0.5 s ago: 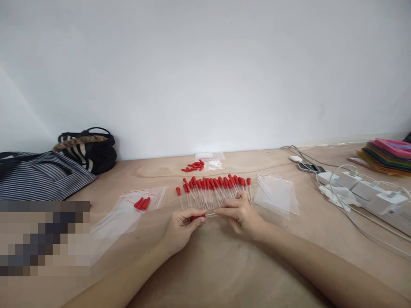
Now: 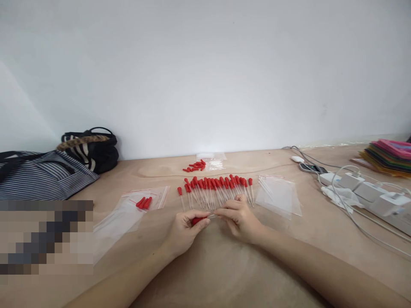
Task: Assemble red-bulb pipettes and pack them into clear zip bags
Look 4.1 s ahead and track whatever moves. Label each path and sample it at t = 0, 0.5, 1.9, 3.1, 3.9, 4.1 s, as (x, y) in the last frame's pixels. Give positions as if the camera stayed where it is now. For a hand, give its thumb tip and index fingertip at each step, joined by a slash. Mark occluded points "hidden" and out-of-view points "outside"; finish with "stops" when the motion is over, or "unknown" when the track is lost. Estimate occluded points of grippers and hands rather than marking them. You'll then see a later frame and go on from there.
red pipette bulb: (198, 220) (196, 221) (251, 181) stops
clear pipette tube: (213, 216) (212, 217) (253, 195) stops
red pipette bulb: (141, 202) (141, 202) hidden (147, 200) (204, 209) (204, 208)
clear pipette tube: hidden hidden hidden (260, 184) (217, 207) (216, 209)
left hand: (209, 222)/(211, 215) (210, 224)/(207, 204) (161, 190)/(160, 191) (158, 194)/(152, 201) (209, 212)/(212, 210) (209, 211)/(211, 209)
right hand: (223, 215)/(212, 216) (218, 216)/(209, 217) (253, 186)/(253, 189) (261, 187)/(264, 193) (223, 211)/(217, 209) (221, 213)/(217, 213)

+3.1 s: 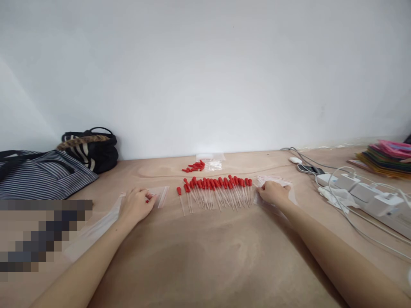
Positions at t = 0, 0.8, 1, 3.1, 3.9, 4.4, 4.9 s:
red pipette bulb: (147, 200) (203, 208) (203, 207) (249, 181) stops
clear pipette tube: (259, 185) (216, 207) (215, 208) (249, 194) (250, 195) hidden hidden
red pipette bulb: (143, 203) (143, 203) (143, 203) hidden hidden (192, 202) (203, 208)
clear pipette tube: hidden hidden hidden hidden (257, 185) (247, 180) (214, 207)
left hand: (158, 194)/(152, 201) (208, 211)/(211, 209) (208, 211)/(210, 209) unknown
right hand: (259, 188)/(263, 193) (222, 211)/(216, 209) (220, 213)/(216, 213) (251, 188)/(250, 189) (257, 187)/(261, 193) (249, 183)/(248, 187) (225, 209)/(217, 210)

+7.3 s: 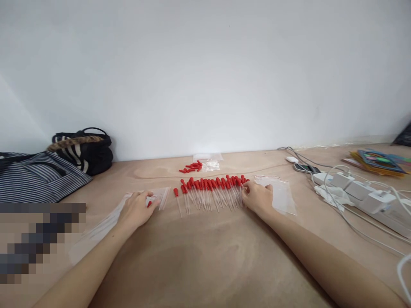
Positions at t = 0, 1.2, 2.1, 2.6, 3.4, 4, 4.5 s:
red pipette bulb: (150, 204) (199, 219) (197, 212) (193, 216) (196, 219) (197, 218) (246, 178)
clear pipette tube: hidden (235, 185) (207, 215) (207, 215) (211, 218) (212, 217) (248, 191)
left hand: (157, 199)/(153, 196) (202, 212)/(196, 211) (200, 215)/(202, 211) (202, 217)/(204, 213) (203, 222)/(203, 208) (203, 222)/(206, 212) (196, 216)/(199, 213)
right hand: (246, 188)/(244, 189) (240, 188)/(238, 188) (214, 218)/(208, 220) (216, 219)/(209, 221) (221, 219)/(211, 220) (217, 218)/(212, 219) (252, 185)/(250, 183)

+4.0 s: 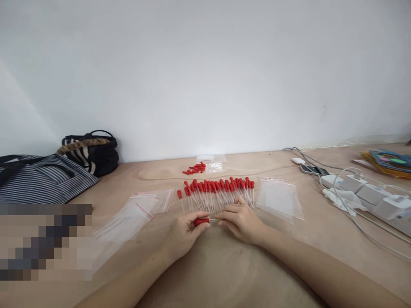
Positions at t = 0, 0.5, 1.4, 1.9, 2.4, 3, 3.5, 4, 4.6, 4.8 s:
red pipette bulb: (201, 221) (251, 179) (251, 179) (251, 179) hidden hidden hidden hidden hidden hidden
clear pipette tube: (216, 220) (252, 193) (253, 193) (253, 193) hidden hidden hidden hidden hidden hidden
clear zip bag: hidden (128, 219) (128, 219) (117, 227) (149, 211) (190, 234) stops
red-bulb pipette: (181, 200) (181, 200) (184, 192) (181, 193) stops
left hand: (207, 224)/(209, 214) (199, 218)/(202, 215) (186, 207)/(186, 195) (150, 219)/(141, 217) (156, 223)/(169, 214) (214, 255)/(212, 232) (211, 242)/(211, 221) stops
right hand: (220, 221)/(216, 222) (257, 187)/(255, 185) (224, 227)/(217, 210) (226, 226)/(218, 212) (225, 223)/(219, 215) (222, 235)/(217, 234) (224, 238)/(220, 235) (224, 231)/(217, 226) stops

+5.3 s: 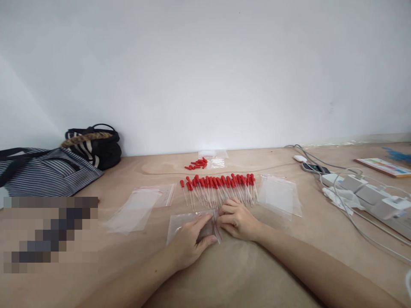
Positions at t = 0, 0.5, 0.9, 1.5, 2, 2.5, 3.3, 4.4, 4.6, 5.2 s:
red-bulb pipette: hidden hidden hidden (250, 182) (248, 175) (229, 207) (206, 234) (205, 233) (205, 232) (207, 229)
red-bulb pipette: hidden hidden hidden hidden hidden hidden hidden (245, 196) (234, 211) (213, 232)
left hand: (214, 238)/(214, 218) (216, 241)/(216, 213) (211, 246)/(212, 210) (211, 241)/(212, 212) (213, 242)/(212, 212) (215, 244)/(212, 209) (213, 240)/(214, 211) (211, 242)/(211, 207) stops
right hand: (218, 224)/(218, 227) (220, 243)/(213, 239) (222, 244)/(219, 245) (246, 185)/(250, 182) (246, 182)/(248, 168) (228, 208)/(231, 201) (232, 200)/(233, 202) (252, 180)/(250, 183) (238, 199)/(237, 199) (221, 225)/(214, 229)

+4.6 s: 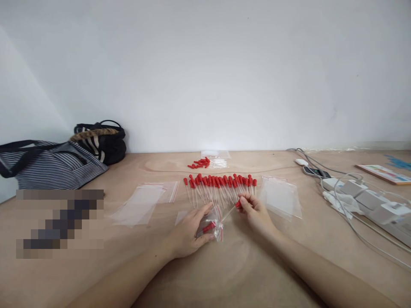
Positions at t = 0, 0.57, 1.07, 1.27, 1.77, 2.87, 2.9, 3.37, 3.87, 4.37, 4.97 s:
red-bulb pipette: (207, 228) (208, 225) (208, 223) (208, 223) (208, 222) stops
red-bulb pipette: (235, 209) (214, 229) stops
red-bulb pipette: hidden hidden (251, 185) (251, 182) (253, 181) (214, 222) stops
red-bulb pipette: hidden hidden hidden hidden (255, 188) (255, 188) (255, 188) (255, 187) (260, 186) (233, 199) (241, 198)
left hand: (212, 237)/(214, 204) (213, 236)/(215, 204) (209, 240)/(213, 215) (209, 238)/(211, 214) (208, 237)/(214, 217) (209, 237)/(215, 213) (209, 237)/(215, 213) (209, 236)/(215, 213) (209, 236)/(213, 211) (209, 235)/(212, 206) (208, 234)/(211, 207)
right hand: (240, 197)/(238, 198) (222, 222)/(215, 226) (246, 189)/(243, 188) (251, 176)/(253, 175) (252, 169)/(253, 175) (221, 219)/(219, 225) (220, 218)/(219, 224) (254, 181)/(257, 180) (256, 174)/(259, 176) (235, 192)/(242, 194) (246, 189)/(252, 192)

